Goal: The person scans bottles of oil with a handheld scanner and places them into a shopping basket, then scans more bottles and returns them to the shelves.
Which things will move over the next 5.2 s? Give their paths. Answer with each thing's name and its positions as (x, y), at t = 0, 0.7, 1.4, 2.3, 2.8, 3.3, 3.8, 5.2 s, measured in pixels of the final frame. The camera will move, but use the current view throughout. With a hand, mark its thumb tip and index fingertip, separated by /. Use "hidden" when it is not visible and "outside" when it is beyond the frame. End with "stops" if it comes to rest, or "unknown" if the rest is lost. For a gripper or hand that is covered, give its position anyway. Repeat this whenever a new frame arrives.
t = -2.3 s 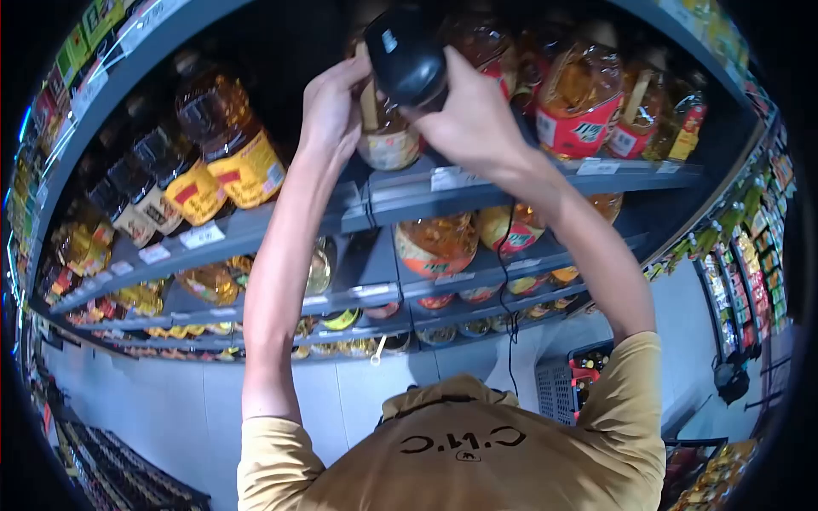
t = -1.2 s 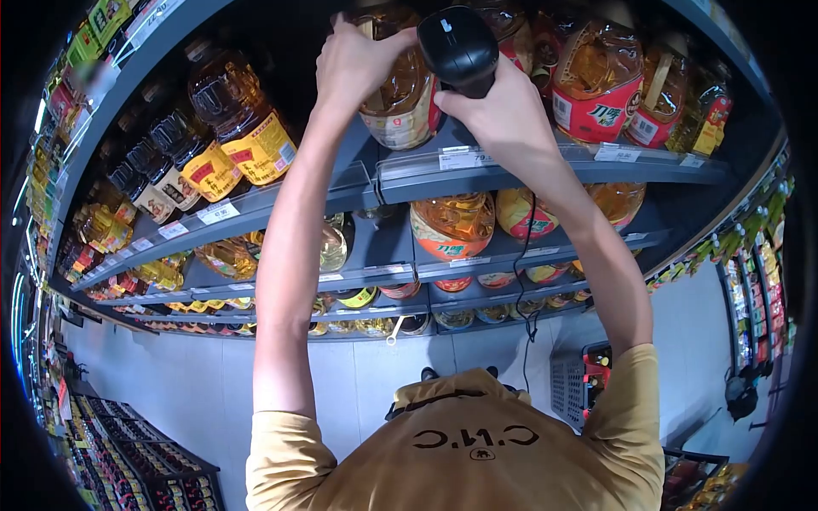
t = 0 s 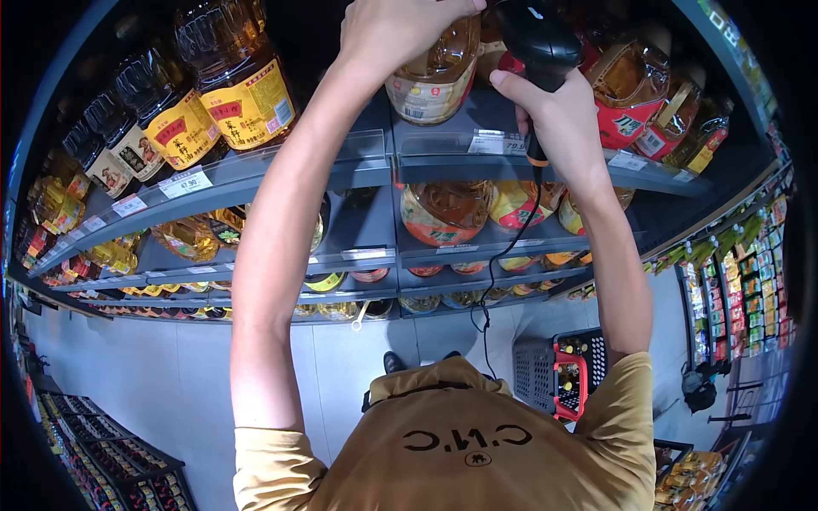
black handheld barcode scanner: (538, 41) (615, 107) (644, 169) (621, 192) (632, 199) (629, 209) (562, 281) (585, 455)
large oil jug with red and cream label: (432, 61) (429, 40) (434, 40) (515, 52) (530, 54) stops
left hand: (478, 0)/outside outside (467, 7)/outside (570, 33)/(545, 19) (587, 40)/(561, 22) (575, 24)/outside (552, 368)/(545, 367) (593, 430)/(593, 426)
right hand: (498, 74)/(511, 81) (586, 138)/(597, 137) (619, 190)/(624, 195) (600, 223)/(600, 207) (613, 229)/(612, 212) (610, 236)/(612, 233) (544, 311)/(549, 311) (577, 463)/(581, 463)

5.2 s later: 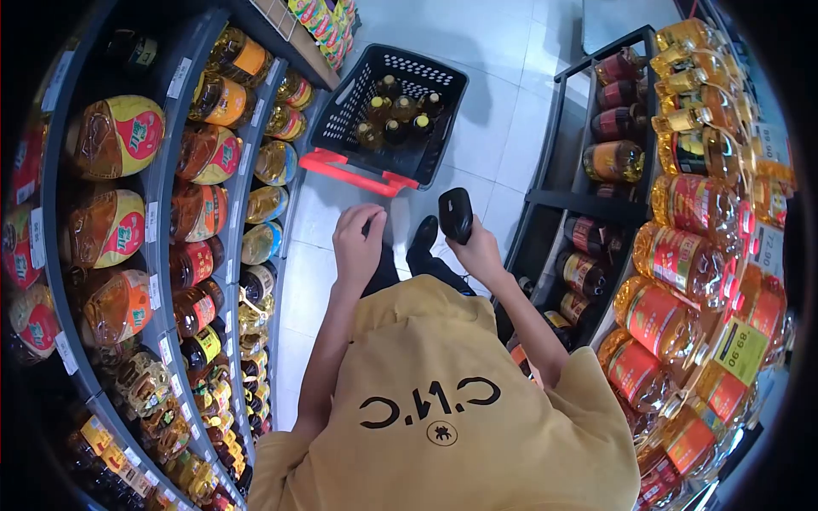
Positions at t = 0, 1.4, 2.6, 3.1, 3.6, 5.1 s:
black handheld barcode scanner: (455, 215) (433, 86) (384, 106) (382, 116) (389, 96) (323, 131)
yellow oil bottle with dark green label: (368, 134) (368, 134) (368, 134) (367, 131) (363, 112) (307, 228)
left hand: (381, 216)/(378, 210) (423, 128)/(417, 131) (374, 143)/(374, 141) (376, 142)/(376, 141) (373, 121)/(372, 120) (269, 244)/(294, 234)
right hand: (450, 238)/(463, 225) (433, 95)/(439, 92) (375, 113)/(381, 114) (373, 121)/(381, 122) (376, 102)/(381, 103) (325, 195)/(330, 186)

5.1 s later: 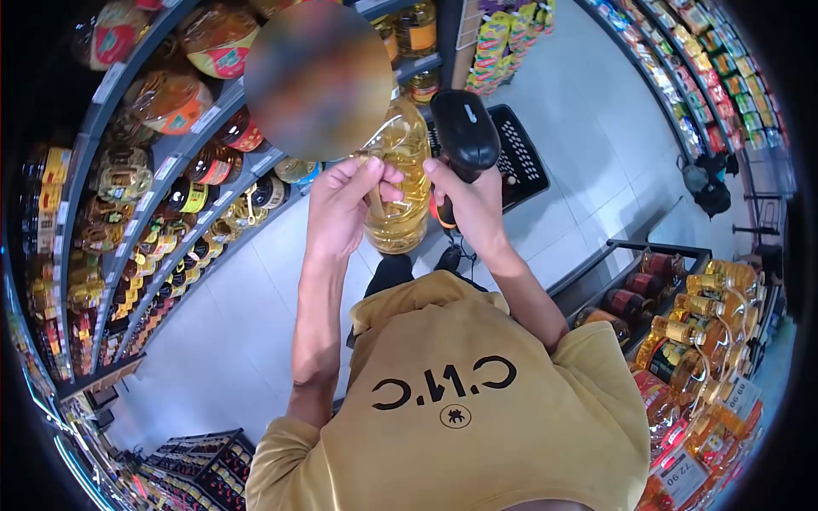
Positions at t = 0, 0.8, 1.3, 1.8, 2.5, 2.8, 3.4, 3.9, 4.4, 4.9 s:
black handheld barcode scanner: (463, 132) (254, 165) (220, 164) (207, 171) (157, 191) (161, 191) (187, 194) (201, 216) (269, 232) (272, 226)
yellow oil bottle with dark green label: (396, 175) (226, 225) (210, 221) (197, 228) (178, 238) (181, 241) (186, 249) (201, 268) (204, 294) (210, 313)
left hand: (370, 160)/(390, 169) (199, 229)/(214, 239) (168, 234)/(184, 245) (152, 255)/(179, 259) (131, 250)/(146, 245) (135, 257)/(149, 251) (150, 283)/(177, 269) (163, 301)/(173, 254) (164, 305)/(163, 278) (168, 322)/(164, 310)
right hand: (428, 167)/(435, 165) (247, 194)/(253, 189) (218, 201)/(225, 189) (212, 215)/(213, 194) (161, 241)/(175, 223) (167, 243)/(172, 224) (193, 243)/(195, 218) (205, 263)/(208, 238) (271, 258)/(280, 258) (272, 266)/(266, 244)

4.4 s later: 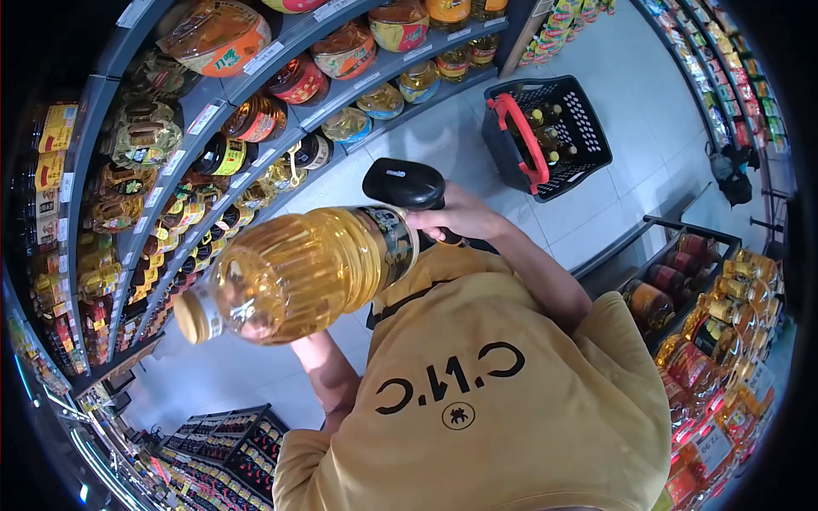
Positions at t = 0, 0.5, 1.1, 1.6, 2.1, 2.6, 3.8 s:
black handheld barcode scanner: (404, 185) (417, 177) (422, 196) (419, 218) stops
yellow oil bottle with dark green label: (307, 271) (323, 298) (323, 313) (319, 329) (311, 331) (306, 328) (303, 322)
left hand: (239, 294)/(237, 254) (248, 318)/(244, 302) (256, 329)/(254, 335) (256, 326)/(257, 346) (249, 325)/(257, 351) (250, 346)/(255, 358) (245, 344)/(247, 358)
right hand: (410, 219)/(416, 219) (421, 229)/(402, 200) (423, 254)/(402, 195) (417, 273)/(403, 225) (410, 280)/(393, 226) (407, 279)/(388, 228) (404, 277)/(388, 232)

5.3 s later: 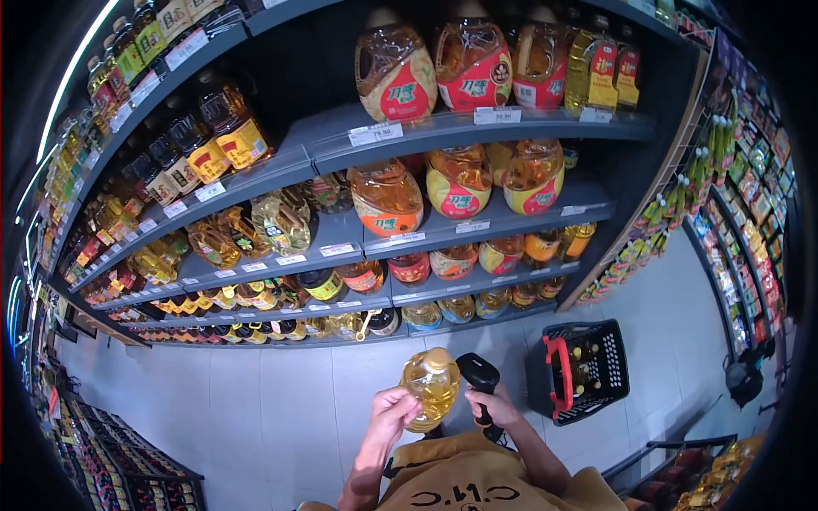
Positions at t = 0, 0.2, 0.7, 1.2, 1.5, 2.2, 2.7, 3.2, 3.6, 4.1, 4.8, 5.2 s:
black handheld barcode scanner: (478, 373) (483, 369) (476, 374) (500, 379) (537, 384) (652, 410) (675, 386) (651, 372) (632, 364) (625, 364) (588, 360) (576, 364)
yellow oil bottle with dark green label: (429, 388) (426, 384) (437, 381) (472, 383) (509, 389) (635, 378) (647, 374) (624, 375) (608, 369) (603, 363) (570, 360) (555, 369)
left hand: (410, 396)/(418, 404) (423, 389)/(425, 400) (436, 377)/(442, 388) (472, 380)/(476, 393) (508, 388)/(511, 401) (634, 399)/(625, 411) (656, 386)/(650, 395) (630, 386)/(627, 388) (614, 380)/(612, 382) (610, 371)/(608, 374) (574, 367)/(575, 369) (559, 373)/(558, 375)
right hand: (468, 394)/(469, 393) (469, 391)/(473, 395) (454, 387)/(459, 386) (483, 391)/(488, 388) (518, 399)/(522, 396) (628, 411)/(629, 411) (659, 390)/(659, 392) (645, 375)/(642, 375) (626, 368)/(626, 370) (619, 366)/(618, 367) (579, 363)/(578, 366) (570, 369)/(570, 373)

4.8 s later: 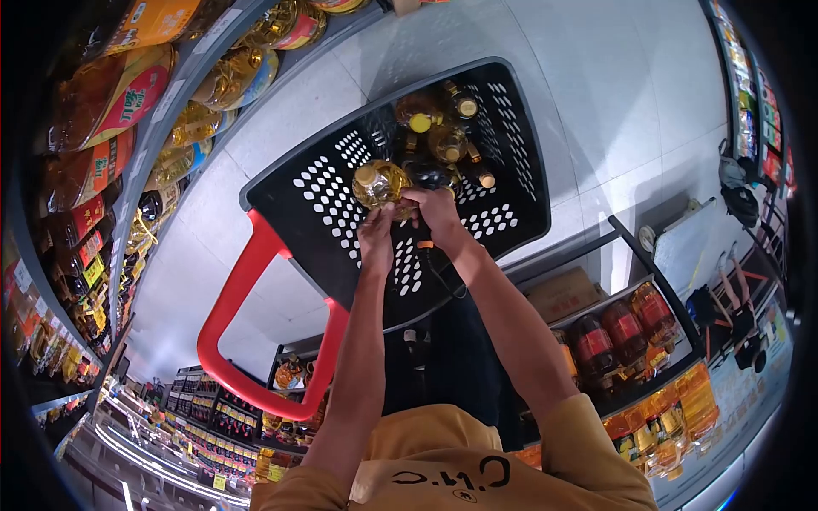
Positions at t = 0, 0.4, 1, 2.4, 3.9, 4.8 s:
black handheld barcode scanner: (429, 175) (411, 172) (411, 173) (419, 182) (454, 170) (506, 242)
yellow oil bottle with dark green label: (380, 184) (369, 184) (371, 184) (386, 185) (402, 194) (408, 197)
left hand: (390, 204)/(400, 199) (376, 197)/(383, 190) (379, 196)/(382, 191) (404, 200)/(401, 192) (424, 209)/(419, 196) (440, 212)/(435, 203)
right hand: (403, 191)/(403, 196) (393, 191)/(398, 197) (396, 192)/(400, 197) (411, 199)/(418, 202) (444, 190)/(448, 191) (491, 272)/(494, 266)

